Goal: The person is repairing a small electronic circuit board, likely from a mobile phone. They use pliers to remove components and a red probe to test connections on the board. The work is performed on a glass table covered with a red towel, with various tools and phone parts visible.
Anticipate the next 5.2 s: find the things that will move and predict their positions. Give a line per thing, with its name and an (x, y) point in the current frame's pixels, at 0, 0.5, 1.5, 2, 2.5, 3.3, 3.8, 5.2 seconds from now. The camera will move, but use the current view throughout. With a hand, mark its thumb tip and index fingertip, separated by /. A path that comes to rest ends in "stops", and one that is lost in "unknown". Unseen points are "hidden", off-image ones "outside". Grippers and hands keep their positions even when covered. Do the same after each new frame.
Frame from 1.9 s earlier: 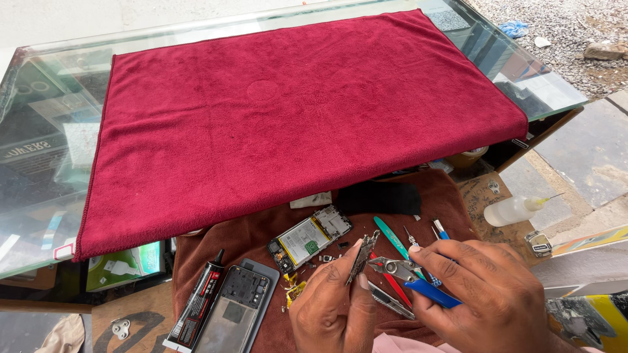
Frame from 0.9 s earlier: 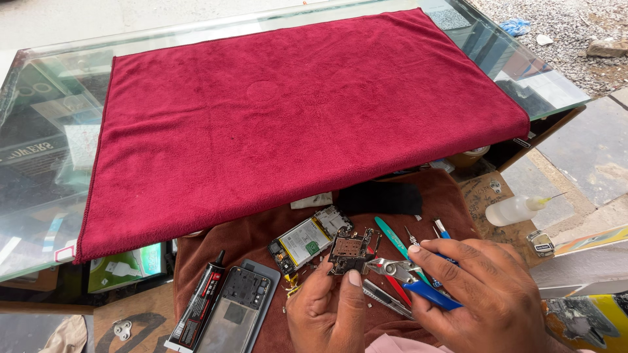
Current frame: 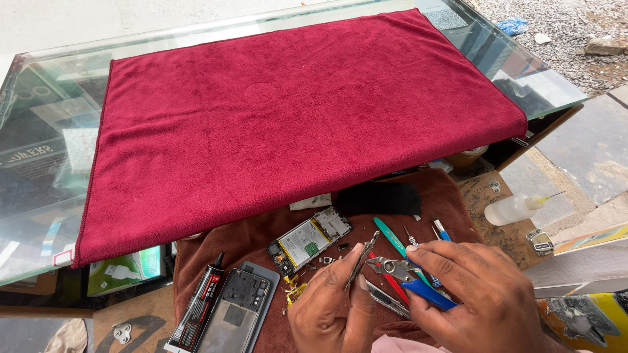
small phone circuit board: (362, 259) (365, 263) (349, 255) (355, 258) (360, 257) (363, 259) (371, 262) (353, 280)
blue-handled cutting pliers: (414, 277) (416, 280) (422, 284) (417, 286) (416, 287) (417, 287) (421, 289) (417, 285)
left hand: (361, 278)/(358, 247) (364, 282)/(360, 249) (349, 273)/(346, 249) (355, 276)/(352, 250) (353, 276)/(351, 249) (362, 277)/(359, 246) (364, 276)/(366, 253) (367, 282)/(361, 262)
right hand: (419, 290)/(414, 251) (418, 292)/(415, 255) (424, 297)/(423, 255) (422, 297)/(416, 259) (419, 303)/(414, 262) (424, 302)/(420, 263) (421, 304)/(413, 267) (417, 297)/(422, 257)

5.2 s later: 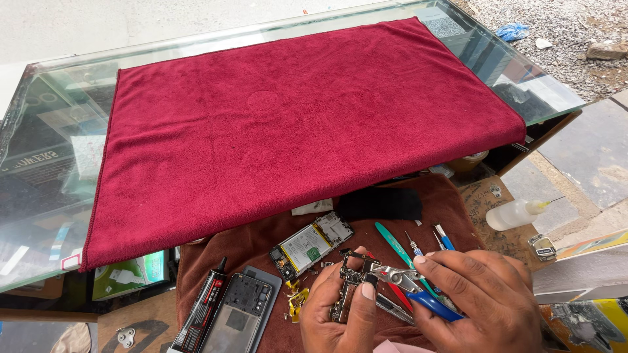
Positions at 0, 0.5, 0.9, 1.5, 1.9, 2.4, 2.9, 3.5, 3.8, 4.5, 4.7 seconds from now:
small phone circuit board: (354, 282) (363, 290) (359, 291) (355, 285) (358, 284) (355, 286) (359, 282) (370, 278) (360, 279) (376, 274) (394, 277)
blue-handled cutting pliers: (418, 287) (424, 285) (432, 286) (421, 285) (421, 280) (425, 279) (430, 285) (419, 281) (417, 276) (410, 252) (425, 242)
left hand: (368, 284)/(363, 264) (375, 292)/(369, 267) (372, 290)/(368, 269) (370, 284)/(365, 263) (370, 285)/(363, 262) (368, 285)/(362, 264) (371, 285)/(368, 266) (380, 286)/(374, 263) (373, 269)/(363, 264) (386, 273)/(378, 260) (407, 278)/(397, 267)
right hand: (418, 299)/(423, 260) (422, 299)/(425, 256) (418, 303)/(424, 262) (416, 299)/(422, 257) (414, 296)/(415, 256) (407, 296)/(412, 257) (418, 296)/(427, 256) (419, 293)/(425, 252) (417, 289)/(426, 248) (408, 252)/(422, 226) (425, 245)/(439, 220)

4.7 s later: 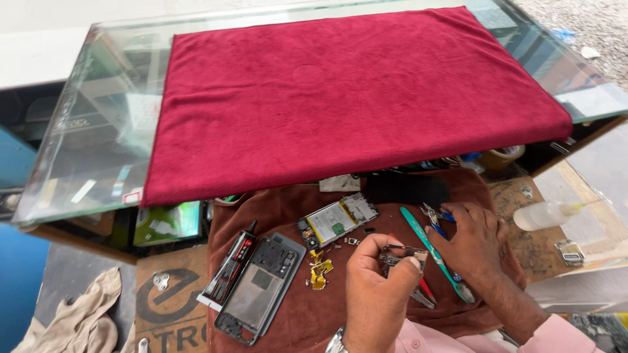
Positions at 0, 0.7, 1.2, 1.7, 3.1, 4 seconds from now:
small phone circuit board: (401, 260) (422, 264) (397, 253) (330, 251) (362, 244) (349, 300)
blue-handled cutting pliers: (438, 222) (516, 256) (516, 256) (516, 256) (447, 257) (331, 351)
left hand: (415, 261)/(405, 250) (437, 264)/(424, 257) (411, 253)/(410, 236) (338, 248)/(333, 233) (358, 249)/(333, 228) (324, 261)/(344, 276)
right hand: (432, 233)/(446, 209) (338, 189)/(335, 174) (400, 233)/(402, 194) (421, 265)/(421, 237) (468, 282)/(445, 231) (412, 319)/(403, 283)

